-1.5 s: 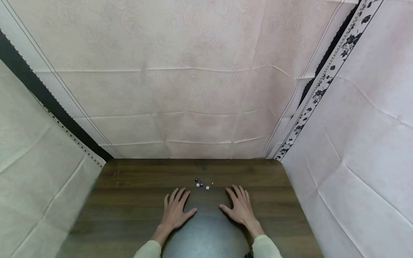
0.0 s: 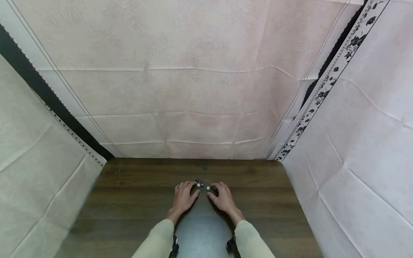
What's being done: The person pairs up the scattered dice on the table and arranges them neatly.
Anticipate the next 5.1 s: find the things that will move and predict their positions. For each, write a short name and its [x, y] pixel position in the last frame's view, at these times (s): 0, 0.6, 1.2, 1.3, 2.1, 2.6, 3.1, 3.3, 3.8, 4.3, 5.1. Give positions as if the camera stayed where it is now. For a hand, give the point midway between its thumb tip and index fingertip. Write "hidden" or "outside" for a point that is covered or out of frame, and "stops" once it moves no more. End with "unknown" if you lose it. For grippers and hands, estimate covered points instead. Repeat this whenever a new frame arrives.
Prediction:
white die: [208, 188] [208, 188] [208, 188] [208, 188] [209, 188] [211, 190] [212, 196] [212, 200] [212, 208] [211, 212] [211, 213]
right hand: [208, 189] [207, 189] [206, 189] [206, 189] [207, 189] [209, 191] [210, 197] [210, 200] [210, 209] [209, 214] [209, 214]

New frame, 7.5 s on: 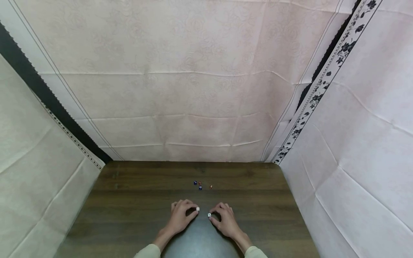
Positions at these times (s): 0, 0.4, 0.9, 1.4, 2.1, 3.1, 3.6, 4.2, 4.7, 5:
white die: [197, 209] [202, 215] [205, 215] stops
left hand: [197, 210] [201, 216] [205, 216] stops
right hand: [207, 216] [208, 216] [208, 216] [207, 216] [207, 216] [208, 216] [208, 216] [208, 215] [212, 200] [212, 192]

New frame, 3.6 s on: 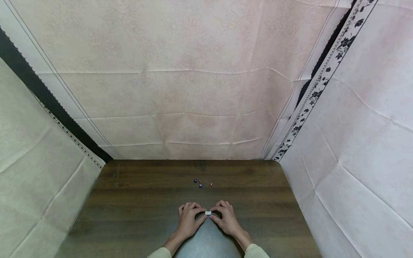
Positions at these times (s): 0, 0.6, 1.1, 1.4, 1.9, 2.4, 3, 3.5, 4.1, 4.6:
red die: [211, 185] [211, 185] [211, 185] [211, 185] [211, 185] [211, 185] [211, 185] [212, 186] [213, 194] [210, 202]
right hand: [208, 214] [208, 213] [212, 198] [212, 190] [210, 186] [210, 187] [209, 186] [210, 187] [211, 195] [208, 203]

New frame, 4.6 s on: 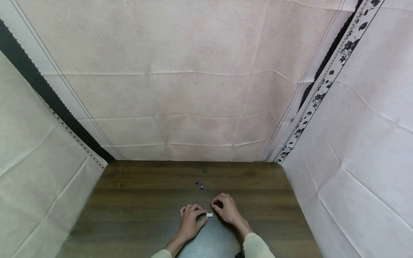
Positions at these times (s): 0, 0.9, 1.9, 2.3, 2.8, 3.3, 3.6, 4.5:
left hand: [207, 216] [207, 216] [207, 216] [205, 214] [201, 207] [198, 196] [198, 188] [198, 182]

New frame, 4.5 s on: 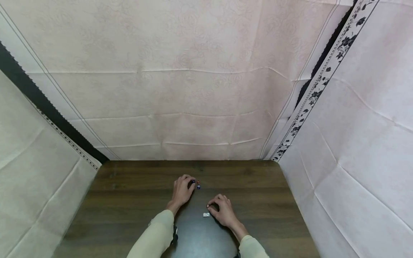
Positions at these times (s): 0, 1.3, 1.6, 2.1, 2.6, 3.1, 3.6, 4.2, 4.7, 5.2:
red die: [198, 182] [199, 183] [198, 182] [197, 182] [197, 190] [202, 202] [204, 206] stops
left hand: [194, 182] [197, 183] [197, 182] [195, 182] [195, 191] [200, 203] [203, 208] stops

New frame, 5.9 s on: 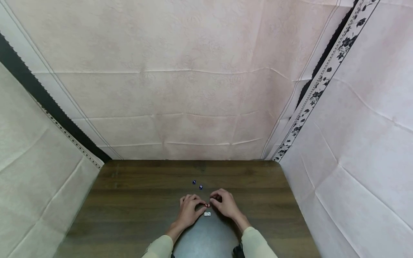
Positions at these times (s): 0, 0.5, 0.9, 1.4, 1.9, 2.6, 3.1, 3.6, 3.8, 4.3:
blue die: [201, 187] [201, 187] [201, 187] [201, 187] [201, 188] [208, 193] [209, 197] stops
right hand: [209, 198] [205, 190] [201, 186] [200, 187] [201, 188] [207, 194] [207, 198] stops

